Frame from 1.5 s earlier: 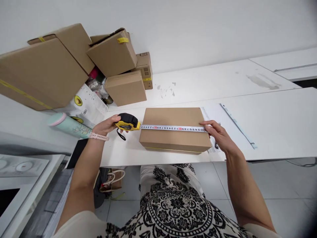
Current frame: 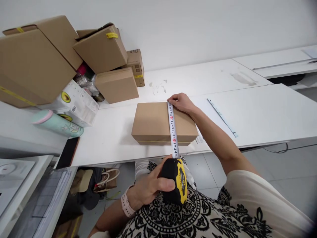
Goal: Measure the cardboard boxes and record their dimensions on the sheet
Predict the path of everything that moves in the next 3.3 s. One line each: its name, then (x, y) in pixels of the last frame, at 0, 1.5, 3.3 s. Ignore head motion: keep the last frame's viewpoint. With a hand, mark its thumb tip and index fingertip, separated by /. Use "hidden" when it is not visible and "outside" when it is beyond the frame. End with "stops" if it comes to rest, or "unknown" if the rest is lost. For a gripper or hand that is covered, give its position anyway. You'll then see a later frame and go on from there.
yellow and black tape measure: (174, 180) (120, 140) (153, 167)
cardboard box with yellow tape seam: (163, 123) (166, 121) (167, 114)
left hand: (172, 185)/(179, 160) (108, 145)/(119, 121) (145, 164)/(163, 147)
right hand: (169, 102)/(169, 104) (193, 122)/(199, 106) (175, 92)/(171, 95)

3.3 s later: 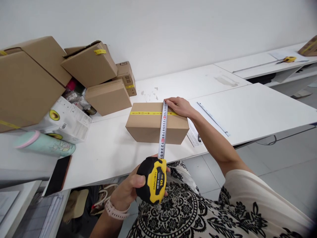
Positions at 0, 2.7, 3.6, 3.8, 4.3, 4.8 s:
yellow and black tape measure: (152, 180) hidden (119, 124) stops
pen with black cap: (199, 138) (218, 125) (198, 136) (200, 137) (199, 130) (200, 131)
right hand: (166, 101)/(163, 104) (212, 126)/(214, 124) (188, 130)/(187, 133) (187, 131)/(187, 135) (184, 133)/(187, 134) (185, 135)/(190, 137)

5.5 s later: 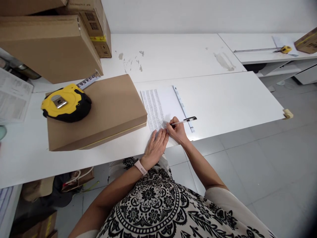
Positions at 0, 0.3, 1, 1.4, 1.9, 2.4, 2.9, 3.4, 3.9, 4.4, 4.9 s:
left hand: (164, 145)/(168, 132) (164, 145)/(168, 133) (163, 145)/(168, 133) (164, 145)/(168, 133) (163, 145)/(168, 133) (164, 144)/(168, 133) (163, 145)/(168, 133) (163, 144)/(168, 133) (163, 145)/(168, 133) (163, 145)/(168, 133) (168, 151)/(169, 134)
right hand: (166, 125)/(171, 126) (167, 124)/(172, 126) (168, 124)/(172, 126) (168, 123)/(173, 125) (168, 124)/(173, 126) (168, 123)/(173, 125) (169, 123)/(173, 125) (169, 123)/(174, 125) (169, 123)/(174, 125) (169, 123)/(174, 125) (178, 116)/(175, 113)

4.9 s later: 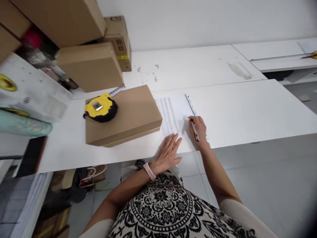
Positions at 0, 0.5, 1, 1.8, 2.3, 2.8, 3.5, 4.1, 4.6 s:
yellow and black tape measure: (101, 108) (102, 110) (18, 150) (75, 158) (59, 117) (62, 112) (75, 126) (47, 132) (48, 133)
pen with black cap: (195, 130) (185, 126) (186, 121) stops
left hand: (180, 156)/(181, 140) (112, 118)/(87, 98) outside/(17, 130) (36, 158)/(83, 145) (47, 109)/(70, 107) (53, 102)/(67, 106) (60, 121)/(72, 120) (35, 125)/(49, 125) (36, 126)/(52, 125)
right hand: (191, 122)/(188, 119) (185, 129)/(184, 123) (172, 128)/(172, 120) (157, 124)/(147, 124) (153, 105)/(158, 111) (142, 107)/(149, 110) unknown

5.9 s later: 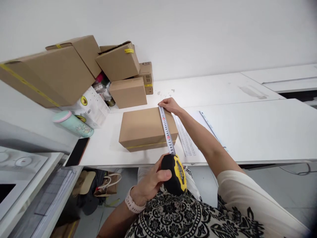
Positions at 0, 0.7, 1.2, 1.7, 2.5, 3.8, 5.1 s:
yellow and black tape measure: (174, 174) (176, 178) (174, 177) (117, 167) (137, 170) (165, 184) (166, 184)
cardboard box with yellow tape seam: (148, 128) (148, 128) (148, 128) (148, 128) (154, 121) stops
left hand: (170, 173)/(176, 159) (172, 178)/(177, 158) (170, 180)/(176, 157) (115, 170)/(115, 153) (118, 171)/(142, 144) (159, 178)/(171, 159) (161, 179)/(172, 159)
right hand: (158, 105)/(160, 107) (158, 106)/(161, 108) (158, 102)/(161, 107) (181, 137)/(178, 131) (178, 110)/(178, 106) (164, 102)/(167, 105) (165, 102)/(167, 105)

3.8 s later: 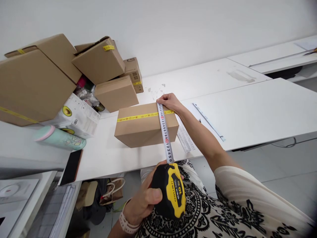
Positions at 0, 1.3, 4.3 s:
yellow and black tape measure: (169, 190) (170, 191) (123, 130)
pen with black cap: (200, 121) (200, 121) (196, 129)
left hand: (161, 192)/(171, 164) (163, 192)/(172, 164) (136, 130)/(125, 116)
right hand: (156, 101)/(159, 104) (157, 101)/(159, 104) (195, 126)/(192, 123)

